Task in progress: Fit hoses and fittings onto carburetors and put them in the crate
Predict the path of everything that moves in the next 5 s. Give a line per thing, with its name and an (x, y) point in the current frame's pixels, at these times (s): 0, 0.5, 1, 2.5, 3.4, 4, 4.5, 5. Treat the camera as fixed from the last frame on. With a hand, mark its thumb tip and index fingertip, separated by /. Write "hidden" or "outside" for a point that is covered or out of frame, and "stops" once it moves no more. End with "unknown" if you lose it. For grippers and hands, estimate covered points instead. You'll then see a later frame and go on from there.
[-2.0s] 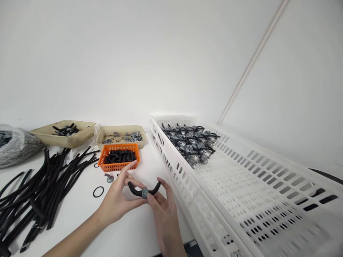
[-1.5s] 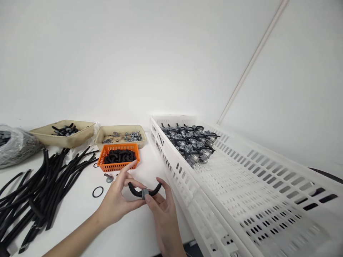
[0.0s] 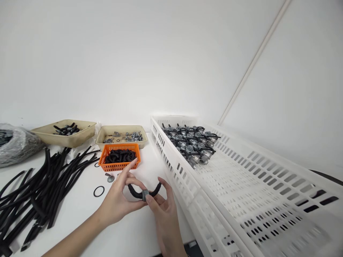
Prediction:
left hand: (145, 195)/(134, 157) (145, 195)/(133, 157) (145, 196)/(135, 158) (145, 197)/(140, 162) (150, 202)/(148, 189) (150, 202)/(147, 192) (150, 201)/(148, 192) (148, 203)/(146, 193)

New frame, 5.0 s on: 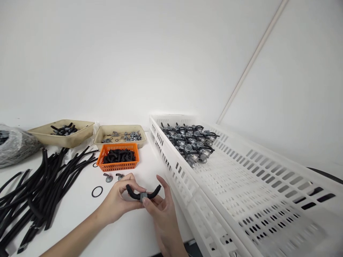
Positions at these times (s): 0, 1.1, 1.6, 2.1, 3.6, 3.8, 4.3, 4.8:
left hand: (146, 203)/(145, 193) (147, 203)/(146, 186) (147, 203)/(145, 193) stops

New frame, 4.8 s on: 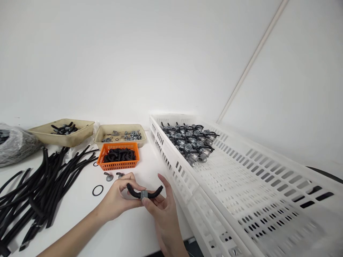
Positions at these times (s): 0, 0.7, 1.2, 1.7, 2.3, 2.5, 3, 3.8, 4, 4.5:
left hand: (146, 201)/(144, 192) (147, 198)/(142, 172) (142, 193)/(146, 186) (145, 197)/(138, 168) (145, 199)/(137, 169) (144, 194)/(139, 169) (144, 193)/(138, 168) (144, 195)/(146, 187) stops
right hand: (145, 196)/(158, 175) (147, 191)/(159, 175) (146, 190)/(158, 176) (149, 188)/(161, 176) (149, 189)/(161, 176) (149, 189)/(161, 176) (150, 188)/(162, 176) (148, 190)/(160, 176) stops

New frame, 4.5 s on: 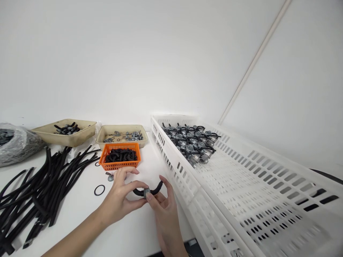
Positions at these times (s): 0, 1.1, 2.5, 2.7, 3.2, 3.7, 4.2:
metal fitting with black hose: (139, 193) (138, 192) (133, 177) stops
metal fitting with black hose: (155, 191) (153, 187) (145, 198) (142, 194) (141, 185) (146, 181) (147, 172)
left hand: (144, 194)/(147, 187) (143, 193)/(145, 186) (128, 184)/(140, 182) (130, 187)/(140, 182) (135, 186)/(137, 183) (132, 183)/(129, 181) (107, 163)/(108, 162)
right hand: (149, 189)/(160, 176) (155, 187)/(156, 180) (145, 198)/(139, 191) (145, 195)/(139, 189) (141, 197)/(142, 182) (143, 197)/(146, 181) (141, 194)/(148, 173)

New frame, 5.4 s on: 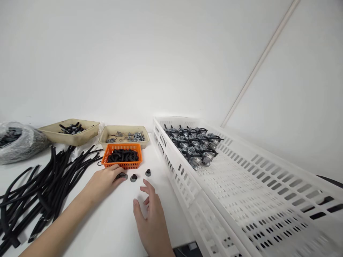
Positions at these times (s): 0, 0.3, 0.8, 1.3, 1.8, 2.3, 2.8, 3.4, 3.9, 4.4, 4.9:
bare metal elbow fitting: hidden hidden hidden hidden (122, 185) (130, 190) (138, 193) (139, 194) (139, 194) (139, 199) (140, 196)
bare metal elbow fitting: (123, 176) (123, 176) (123, 176) (125, 178) (133, 187) (145, 190) (149, 195) (152, 196) stops
left hand: (125, 176)/(126, 175) (125, 175)/(126, 179) (127, 176)/(124, 176) (127, 176)/(129, 179) (134, 185)/(137, 187) (138, 194)/(138, 183) (139, 199)/(140, 183) (143, 201)/(144, 183) (143, 199)/(145, 179) (142, 203)/(146, 184) (139, 201)/(147, 177)
right hand: (139, 200)/(144, 181) (139, 200)/(143, 181) (139, 200)/(143, 181) (138, 200)/(143, 181) (138, 200)/(141, 183) (143, 193)/(142, 189) (143, 197)/(145, 195) (145, 194)/(151, 198) (146, 193)/(154, 201) (147, 194)/(150, 197) (147, 193)/(148, 196)

